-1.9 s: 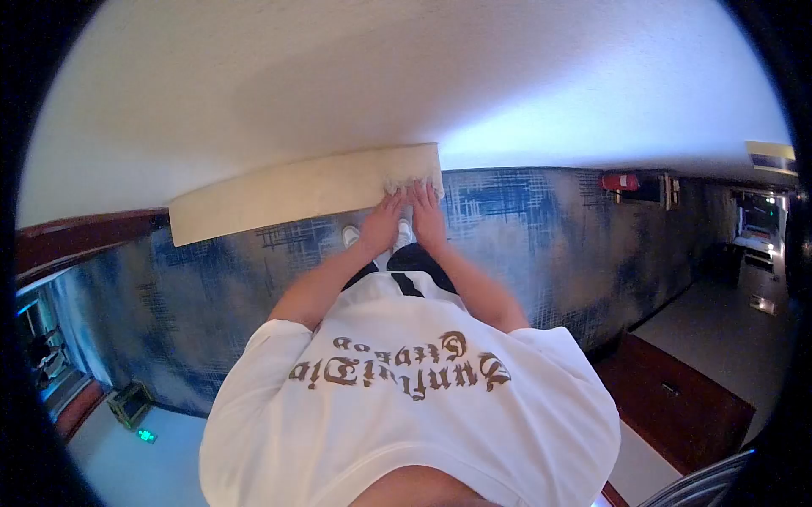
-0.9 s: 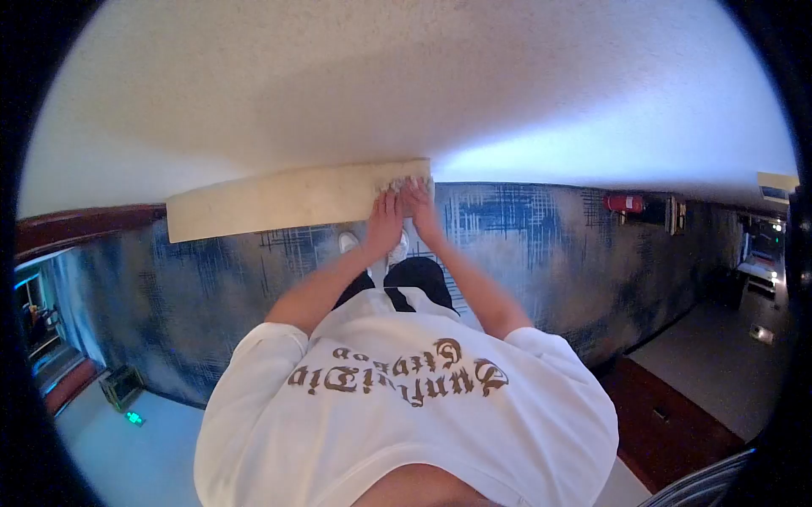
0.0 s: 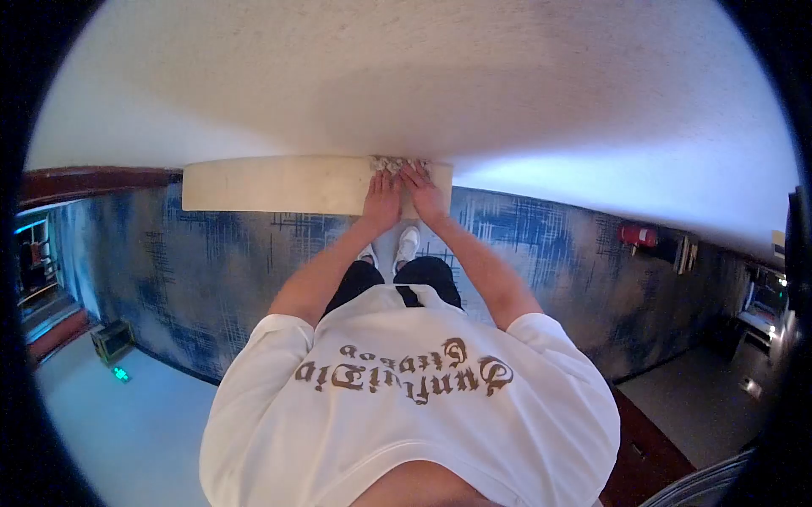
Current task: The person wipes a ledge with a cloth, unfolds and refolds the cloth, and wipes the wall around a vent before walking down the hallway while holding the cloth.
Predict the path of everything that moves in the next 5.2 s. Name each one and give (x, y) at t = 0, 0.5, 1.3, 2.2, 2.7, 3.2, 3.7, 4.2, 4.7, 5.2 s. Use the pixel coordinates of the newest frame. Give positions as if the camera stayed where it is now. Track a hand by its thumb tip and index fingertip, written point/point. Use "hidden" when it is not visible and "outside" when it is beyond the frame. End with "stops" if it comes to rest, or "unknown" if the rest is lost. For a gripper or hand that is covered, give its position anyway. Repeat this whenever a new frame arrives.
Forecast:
thin white cleaning cloth: (397, 166) (424, 194) (408, 202) (403, 186) (400, 186) (384, 182) (377, 178) (372, 175) (370, 181) (366, 178)
left hand: (395, 199)/(395, 173) (420, 221)/(425, 201) (398, 233)/(402, 205) (376, 210)/(383, 175) (366, 200)/(364, 182) (326, 185)/(325, 178) (342, 190)/(338, 172) (326, 175)/(327, 172) (318, 167)/(321, 163) (317, 175)/(311, 154)
right hand: (414, 192)/(400, 174) (440, 215)/(430, 198) (419, 224)/(411, 209) (445, 201)/(448, 187) (454, 189)/(457, 174) (448, 177)/(456, 176) (415, 187)/(418, 173) (423, 174)/(424, 168) (430, 171)/(430, 169) (423, 175)/(425, 159)

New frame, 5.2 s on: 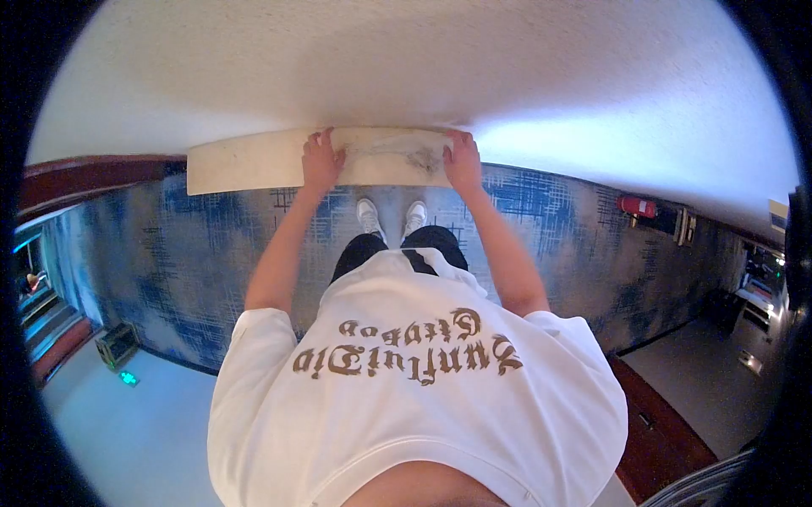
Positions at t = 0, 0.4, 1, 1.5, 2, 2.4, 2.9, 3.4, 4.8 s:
thin white cleaning cloth: (391, 152) (402, 152) (304, 161) (428, 156) (399, 151) (281, 165) (299, 166) (403, 175) (332, 164)
left hand: (338, 150)/(331, 129) (393, 185)/(393, 154) (296, 167)/(281, 151) (409, 181)/(409, 151) (384, 179)/(382, 149) (272, 185)/(265, 160) (288, 188)/(291, 170) (395, 208)/(409, 183) (326, 204)/(332, 177)
right hand: (449, 148)/(450, 132) (418, 163)/(421, 142) (325, 163)/(314, 142) (445, 171)/(449, 151) (412, 170)/(412, 155) (295, 181)/(292, 164) (304, 181)/(306, 169) (410, 183)/(413, 167) (331, 178)/(336, 163)

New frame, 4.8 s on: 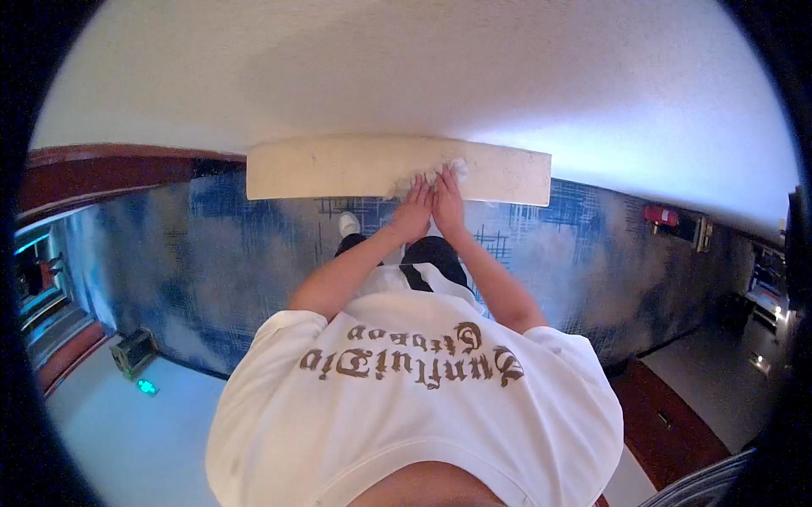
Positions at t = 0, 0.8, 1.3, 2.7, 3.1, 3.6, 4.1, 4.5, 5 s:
thin white cleaning cloth: (433, 176) (293, 171) (262, 162) (257, 166) (249, 168) (258, 176) (256, 182) (255, 170) (272, 183)
left hand: (424, 216)/(430, 189) (286, 210)/(288, 182) (275, 195)/(271, 167) (270, 198)/(264, 172) (270, 199)/(264, 175) (275, 204)/(266, 178) (264, 209)/(259, 188) (266, 202)/(256, 180) (282, 212)/(274, 189)
right hand: (436, 190)/(438, 175) (295, 187)/(299, 169) (276, 174)/(274, 156) (264, 180)/(261, 159) (244, 195)/(243, 175) (272, 187)/(267, 166) (270, 197)/(260, 179) (264, 185)/(257, 170) (282, 196)/(279, 180)

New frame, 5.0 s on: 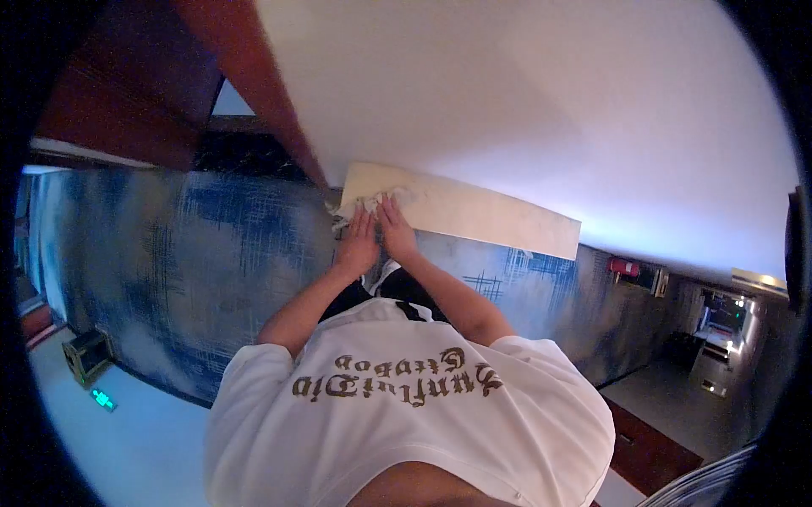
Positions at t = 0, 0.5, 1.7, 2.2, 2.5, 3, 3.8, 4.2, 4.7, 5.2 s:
thin white cleaning cloth: (369, 205) (451, 210) (439, 253) (446, 241) (462, 229) (482, 222) (464, 211) (460, 208) (466, 229) (452, 219)
left hand: (374, 240)/(370, 213) (442, 239)/(447, 216) (423, 257)/(421, 245) (414, 239)/(407, 229) (418, 210)/(410, 198) (394, 205)/(396, 191) (335, 162)/(332, 155) (340, 162)/(338, 162) (371, 198)/(371, 189) (348, 192)/(343, 189)
right hand: (381, 223)/(381, 205) (456, 226)/(456, 209) (472, 250)/(460, 245) (493, 235)/(490, 230) (509, 226)/(506, 221) (548, 211)/(536, 207) (550, 203)/(528, 204) (564, 204)/(535, 199) (559, 221)/(536, 214) (525, 245)/(519, 224)

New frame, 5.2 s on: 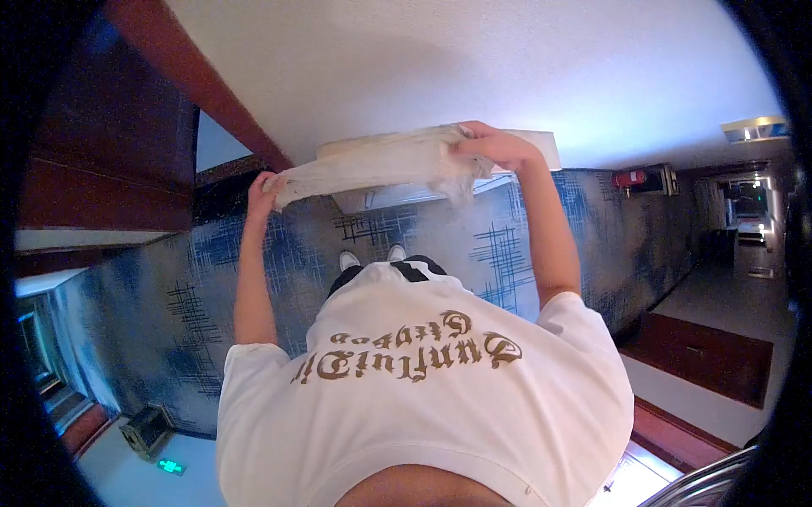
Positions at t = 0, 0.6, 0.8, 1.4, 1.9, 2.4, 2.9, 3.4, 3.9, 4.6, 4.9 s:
thin white cleaning cloth: (378, 162) (376, 160) (365, 159) (391, 161) (417, 155) (457, 130) (485, 102) (390, 194) (376, 178) (357, 194) (343, 180)
left hand: (285, 180)/(281, 179) (244, 179)/(241, 174) (234, 169)/(232, 165) (260, 183)/(259, 174) (279, 222)/(274, 217) (414, 164)/(423, 143) (427, 190)/(430, 165) (381, 165)/(408, 157) (366, 174)/(367, 179) (350, 192)/(348, 185) (327, 182)/(326, 182)
right hand: (451, 152)/(445, 138) (474, 129)/(465, 136) (470, 148)/(466, 153) (518, 142)/(507, 132) (544, 68)/(540, 58) (468, 67)/(460, 63) (566, 15)/(563, 11) (460, 114)/(462, 101) (399, 169)/(385, 178) (394, 169)/(386, 176) (379, 171)/(364, 180)

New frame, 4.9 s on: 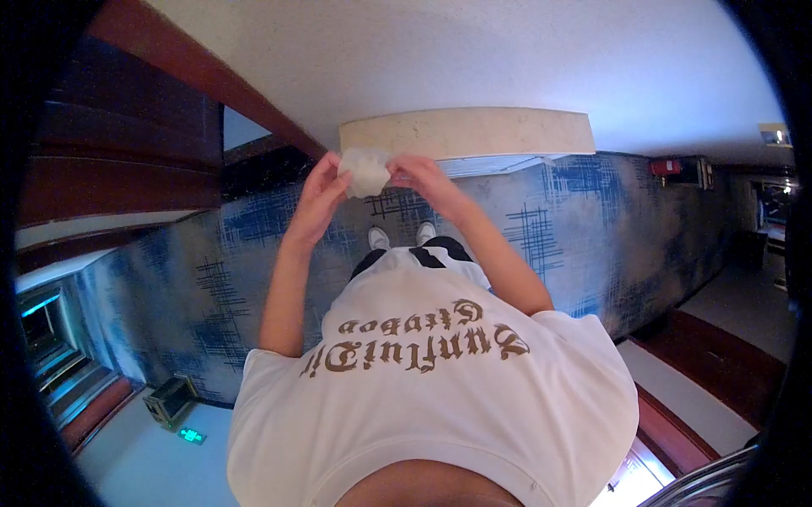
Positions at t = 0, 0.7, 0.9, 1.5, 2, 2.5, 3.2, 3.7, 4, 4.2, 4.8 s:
thin white cleaning cloth: (365, 171) (382, 172) (376, 166) (390, 157) (400, 148) (390, 134) (395, 128) (380, 123) (381, 130) (391, 150) (395, 129)
left hand: (349, 174)/(348, 173) (348, 180)/(338, 179) (341, 180)/(328, 170) (340, 162)/(334, 138) (345, 149)/(339, 144) (338, 129)/(335, 114) (364, 134)/(354, 107) (384, 141)/(359, 101) (392, 153)/(347, 103) (378, 158)/(350, 113) (371, 114)/(369, 112)
right hand: (402, 161)/(388, 169) (424, 154)/(409, 139) (429, 155)/(418, 138) (447, 159)/(435, 119) (460, 118)/(456, 108) (453, 98)/(450, 101) (425, 104)/(432, 100) (387, 125)/(392, 113) (376, 135)/(382, 119) (393, 132)/(390, 120) (418, 111)/(406, 96)

